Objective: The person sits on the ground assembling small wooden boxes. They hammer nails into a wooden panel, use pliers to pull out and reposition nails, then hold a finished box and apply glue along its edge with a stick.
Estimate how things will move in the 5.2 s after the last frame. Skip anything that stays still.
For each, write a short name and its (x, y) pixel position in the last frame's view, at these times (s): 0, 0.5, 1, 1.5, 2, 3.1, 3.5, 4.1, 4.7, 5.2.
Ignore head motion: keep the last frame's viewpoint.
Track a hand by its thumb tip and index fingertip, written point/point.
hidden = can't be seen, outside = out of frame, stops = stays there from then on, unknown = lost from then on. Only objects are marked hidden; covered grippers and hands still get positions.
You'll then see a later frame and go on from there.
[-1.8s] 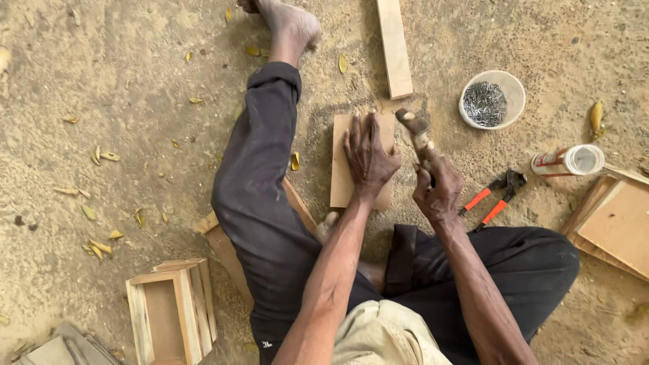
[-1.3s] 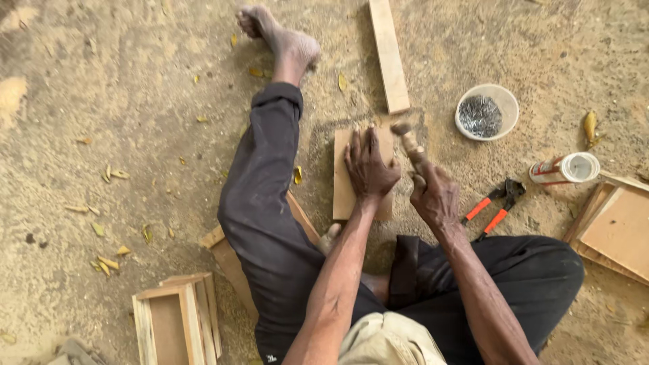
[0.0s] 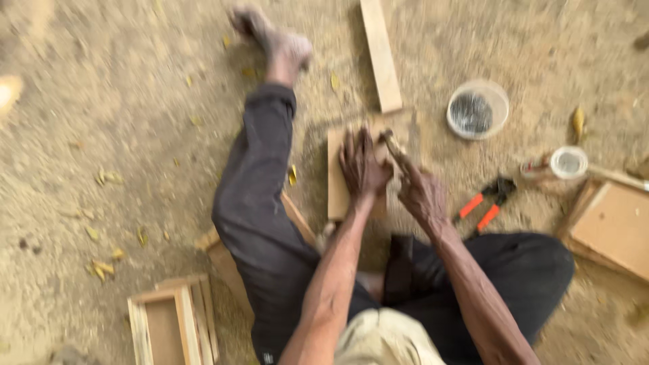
hammer with wooden handle: (400, 156) (400, 157) (401, 140) (393, 145) (436, 189) (425, 177) (431, 176) (438, 174) (434, 176) (425, 178)
left hand: (387, 161)/(363, 128) (385, 160)/(361, 126) (386, 157)/(348, 124) (394, 151)/(351, 120) (429, 130)/(442, 121) (465, 107)/(468, 104) (358, 155)/(358, 149) (374, 162)/(373, 157) (391, 166)/(389, 161) (466, 114)/(486, 109)
right hand: (404, 176)/(403, 151) (406, 180)/(407, 153) (402, 162)/(400, 138) (402, 164)/(393, 137) (434, 204)/(443, 188) (422, 195)/(432, 179) (427, 195)/(438, 179) (437, 196)/(447, 177) (424, 194)/(440, 178) (421, 196)/(433, 181)

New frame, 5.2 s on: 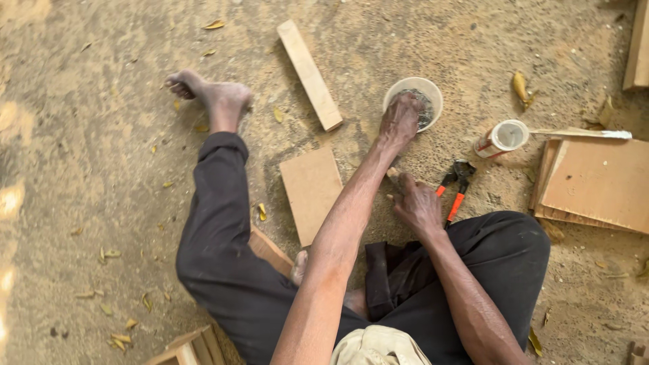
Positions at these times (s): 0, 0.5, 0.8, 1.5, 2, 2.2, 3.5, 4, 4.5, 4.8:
left hand: (414, 106)/(432, 95) (410, 105)/(418, 105) (408, 101)/(412, 103) (417, 107)/(418, 107) (390, 103)/(393, 100) (358, 151)/(361, 148) (322, 178)/(321, 178) (331, 178)/(332, 175) (338, 179)/(337, 174) (342, 179)/(339, 176)
right hand: (395, 196)/(404, 178) (389, 199)/(397, 180) (392, 195)/(400, 179) (390, 198)/(397, 178) (392, 194)/(398, 177) (388, 195)/(398, 172) (391, 206)/(398, 177) (392, 202)/(395, 183) (357, 188)/(362, 161) (368, 193)/(370, 162)

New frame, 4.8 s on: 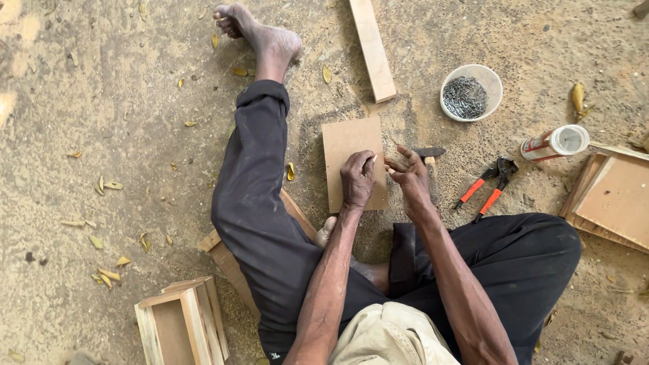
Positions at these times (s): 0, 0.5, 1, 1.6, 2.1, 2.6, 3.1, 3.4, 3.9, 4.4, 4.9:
hammer with wooden handle: (430, 170) (433, 175) (432, 174) (404, 177) (400, 180) (403, 175) (399, 177) (394, 177) (397, 181) (411, 184) (428, 186)
left hand: (373, 157)/(371, 153) (378, 159)/(376, 155) (379, 160)/(375, 154) (378, 160)/(371, 148) (378, 158)/(371, 146) (390, 176)/(366, 147) (388, 180)/(366, 146) (388, 182)/(367, 148) (389, 174)/(367, 144) (387, 182)/(366, 148) (388, 183)/(364, 147)
right hand: (394, 176)/(401, 146) (426, 191)/(441, 170) (424, 197)/(445, 169) (413, 203)/(414, 180) (410, 206)/(407, 180) (412, 200)/(409, 177) (414, 200)/(410, 177) (410, 203)/(406, 178) (412, 200)/(409, 180) (415, 199)/(415, 182) (423, 201)/(434, 175)

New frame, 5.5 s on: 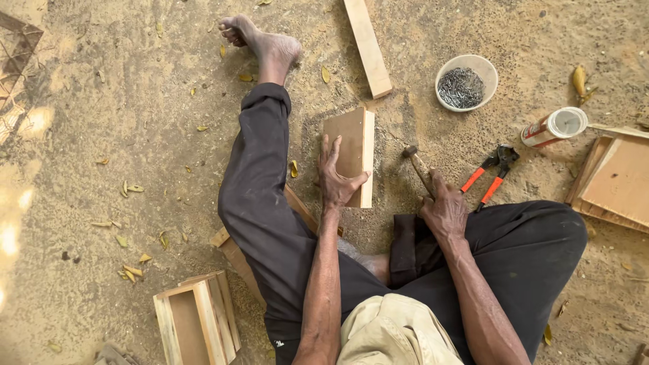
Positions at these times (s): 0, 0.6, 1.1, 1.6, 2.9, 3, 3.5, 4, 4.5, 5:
orange-handled pliers: (493, 171) (490, 170) (485, 178) (394, 172) (379, 164) (378, 164) (376, 154) (375, 164) stops
wooden box with flat brown panel: (349, 158) (358, 167) stops
left hand: (366, 173)/(338, 136) (385, 187)/(363, 148) (374, 160)/(367, 144) (395, 173)/(400, 173) (385, 166)/(391, 162) (385, 165)/(389, 162) (382, 165)/(381, 153) (378, 169)/(382, 157) (381, 168)/(382, 161) (383, 166)/(383, 153)
right hand: (424, 199)/(433, 170) (473, 179)/(484, 169) (495, 193)/(501, 188) (404, 180)/(408, 164) (367, 179)/(368, 172) (367, 172)/(369, 168) (367, 135)/(372, 139) (370, 174)/(367, 153) (367, 153)/(370, 156) (378, 144)/(378, 147)

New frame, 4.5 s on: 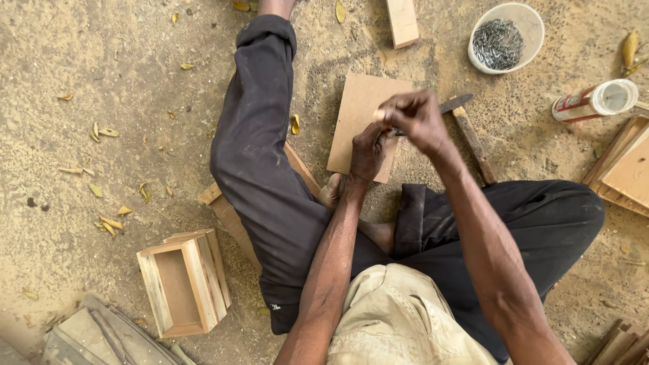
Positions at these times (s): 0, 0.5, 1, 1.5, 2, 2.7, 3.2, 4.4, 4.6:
orange-handled pliers: (398, 128) (406, 121) (401, 128) (406, 119) (409, 108) (403, 125) (414, 117) (457, 131) (482, 120)
left hand: (390, 128)/(392, 121) (392, 127)/(395, 113) (390, 128)/(391, 119) (388, 128)/(393, 110) (388, 126)/(391, 106) (392, 129)/(394, 117) (388, 127)/(393, 112) (420, 149)/(423, 140) (415, 143)/(418, 135)
right hand: (382, 112)/(384, 114) (396, 102)/(396, 106) (384, 113)/(385, 115) (398, 94)/(400, 103) (405, 69)/(406, 76) (393, 104)/(395, 113) (425, 80)/(423, 89) (506, 114)/(488, 87) (541, 111)/(518, 88)

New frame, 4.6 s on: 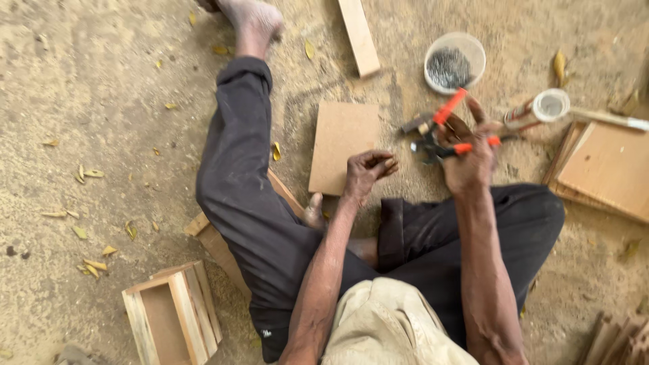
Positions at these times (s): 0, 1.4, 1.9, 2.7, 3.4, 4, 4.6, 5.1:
hammer with wooden handle: (426, 132) (428, 140) (430, 147) (400, 172) (387, 168) (393, 167) (389, 169) (384, 169)
orange-handled pliers: (445, 135) (480, 147) stops
left hand: (390, 161)/(392, 154) (366, 149)/(366, 144) (367, 151)/(363, 146) (367, 151)/(362, 147) (366, 150)/(362, 146) (370, 159)/(363, 143) (372, 166)/(372, 148) (371, 165)/(356, 139)
right hand: (494, 123)/(472, 105) (436, 168)/(446, 142) (423, 171)/(444, 153) (404, 194)/(411, 166) (401, 189)/(398, 165) (409, 190)/(406, 164) (403, 189)/(402, 164) (408, 190)/(397, 163)

